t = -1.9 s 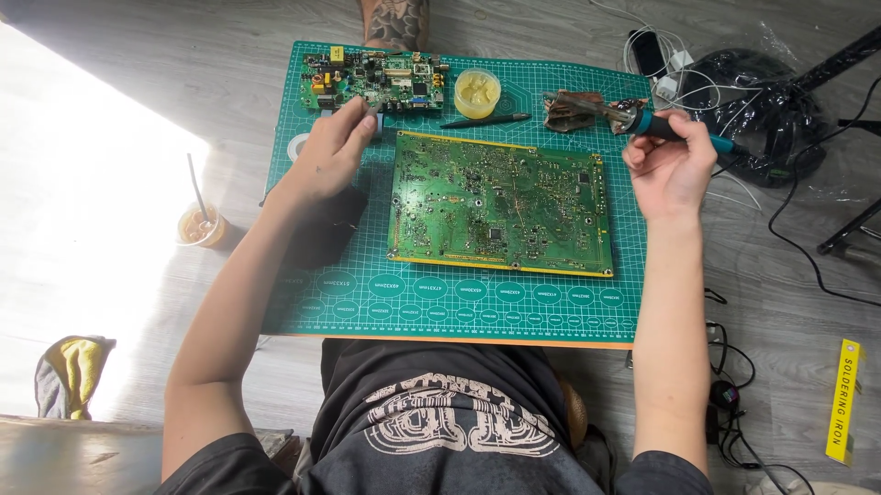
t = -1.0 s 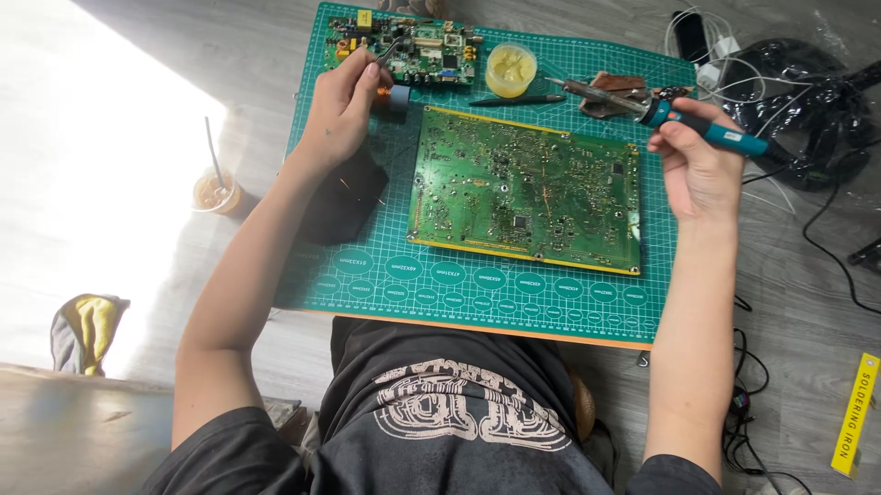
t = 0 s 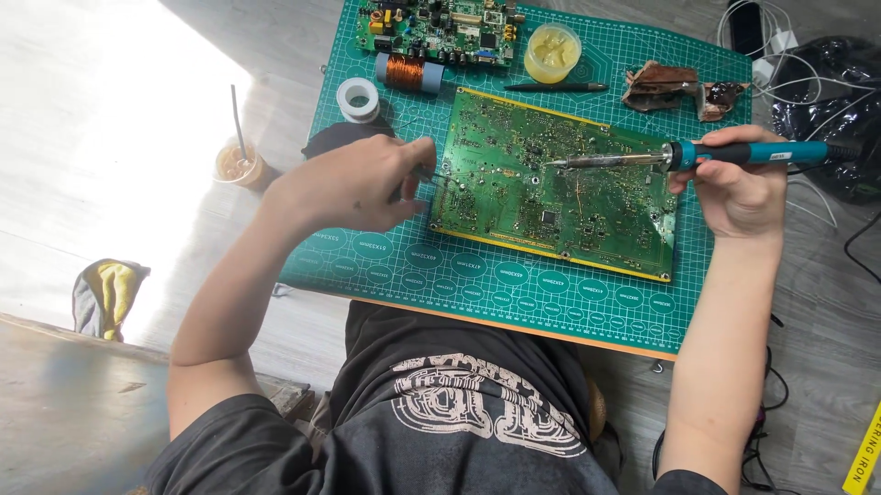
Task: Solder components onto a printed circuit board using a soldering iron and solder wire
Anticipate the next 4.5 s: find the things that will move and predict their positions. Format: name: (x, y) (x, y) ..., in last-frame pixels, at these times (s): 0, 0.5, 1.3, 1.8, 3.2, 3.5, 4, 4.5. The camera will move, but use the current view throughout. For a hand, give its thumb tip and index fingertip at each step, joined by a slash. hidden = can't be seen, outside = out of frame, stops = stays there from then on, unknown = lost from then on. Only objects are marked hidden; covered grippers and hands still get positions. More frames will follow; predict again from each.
teal soldering iron: (681, 155) (740, 147) (799, 140) (713, 149) (659, 184) stops
metal tweezers: (425, 177) (430, 172) (497, 173) (511, 181) (505, 187) (508, 193) (507, 198) (505, 191)
large green circuit board with yellow edges: (557, 183) (560, 185) (631, 177) stops
left hand: (411, 204)/(423, 173) (416, 229)/(429, 165) (495, 231)/(507, 168) (502, 185)/(513, 180) (496, 185)/(504, 182) (495, 190)/(508, 191) (493, 193)/(506, 195) (487, 184)/(503, 186)
right hand: (701, 169)/(711, 143) (764, 161)/(781, 133) (860, 123)/(824, 131) (744, 118)/(729, 131) (671, 174)/(668, 169) stops

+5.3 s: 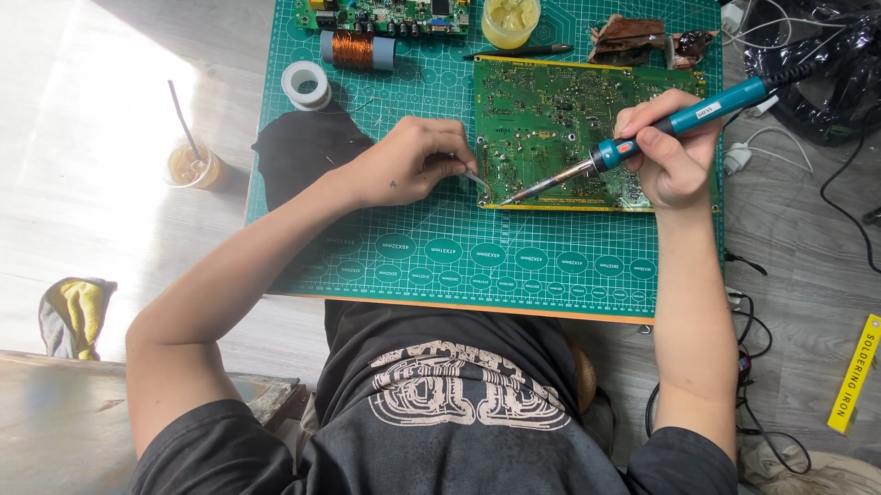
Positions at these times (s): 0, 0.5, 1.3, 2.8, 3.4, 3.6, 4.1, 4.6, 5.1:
teal soldering iron: (628, 146) (630, 145) (644, 139) (634, 140) (643, 126) (648, 115) stops
metal tweezers: (468, 173) (471, 175) (469, 167) (471, 176) (470, 163) (469, 168) (485, 208) (495, 224) (491, 226)
left hand: (461, 171)/(469, 174) (463, 173)/(472, 176) (454, 165)/(470, 165) (455, 173)/(468, 174) (450, 160)/(467, 155) (464, 175)/(472, 161) (476, 227)/(486, 222) (479, 240)/(491, 238) (476, 245)/(484, 241)
right hand: (638, 135)/(637, 132) (641, 135)/(638, 130) (660, 125)/(659, 122) (649, 123)/(649, 122) (666, 105)/(666, 106) (673, 90)/(668, 96) (662, 93)/(658, 98) (672, 88)/(667, 95) (669, 89)/(666, 93)

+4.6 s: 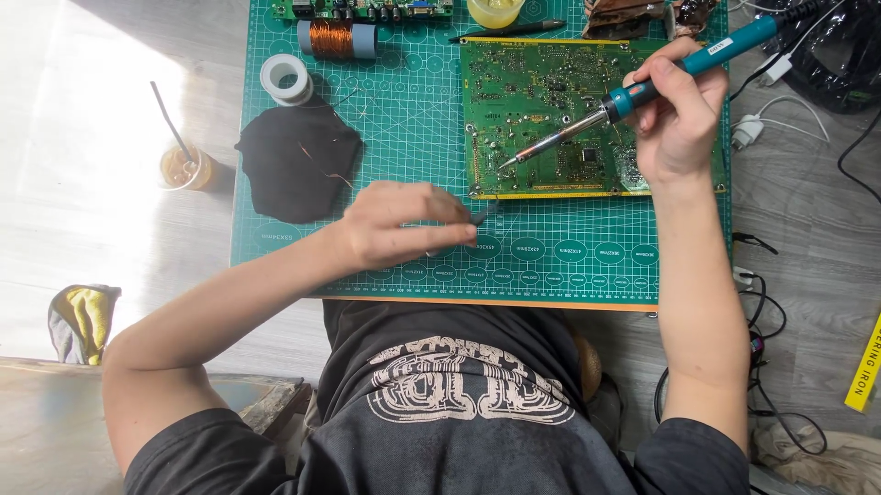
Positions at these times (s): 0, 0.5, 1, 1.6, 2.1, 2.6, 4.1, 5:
teal soldering iron: (636, 95) (635, 96) (627, 101) (620, 102) (604, 114) (599, 124) (605, 136) (609, 131)
right hand: (662, 65)/(657, 73) (659, 67)/(656, 71) (644, 73)/(638, 80) (641, 74)/(638, 78) (615, 87)/(612, 91) (610, 100)/(611, 99) (613, 122)/(619, 120) (617, 115)/(621, 116)

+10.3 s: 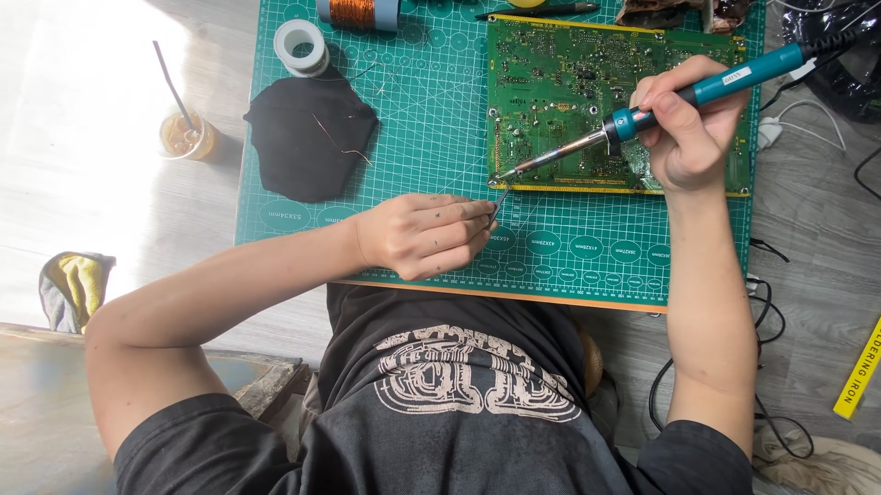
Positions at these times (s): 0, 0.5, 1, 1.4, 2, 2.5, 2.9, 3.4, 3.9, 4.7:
right hand: (656, 100)/(656, 100) (654, 118)/(660, 114) (652, 116)/(659, 113) (655, 114)/(662, 113) (657, 112)/(662, 112) (654, 111)/(662, 110) (661, 111)/(668, 109) stops

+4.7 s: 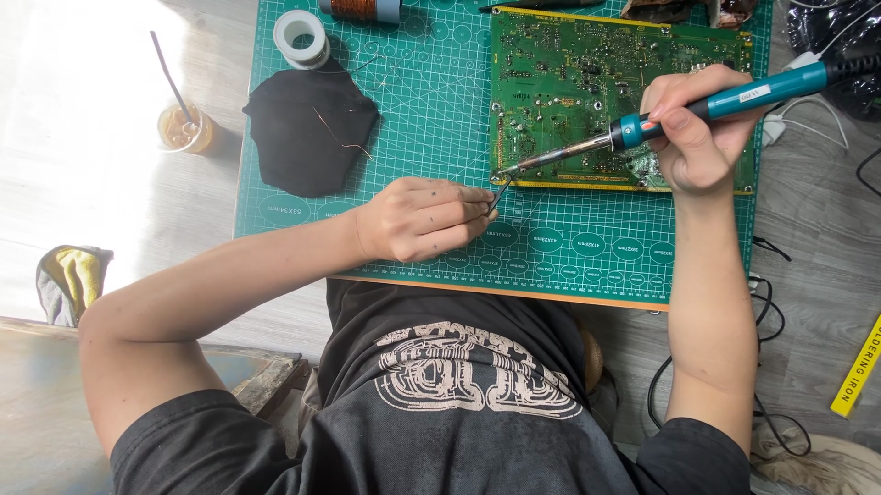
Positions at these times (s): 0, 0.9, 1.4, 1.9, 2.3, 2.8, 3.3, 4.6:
left hand: (486, 218)/(481, 221) (489, 217)/(479, 224) (487, 216)/(479, 223) (488, 217)/(477, 222) (488, 219)/(480, 223) (486, 220)/(479, 221) (487, 223)/(485, 229) (487, 228)/(503, 226)
right hand: (663, 112)/(670, 110) (658, 89)/(660, 88) (662, 94)/(663, 90) (663, 96)/(663, 96) stops

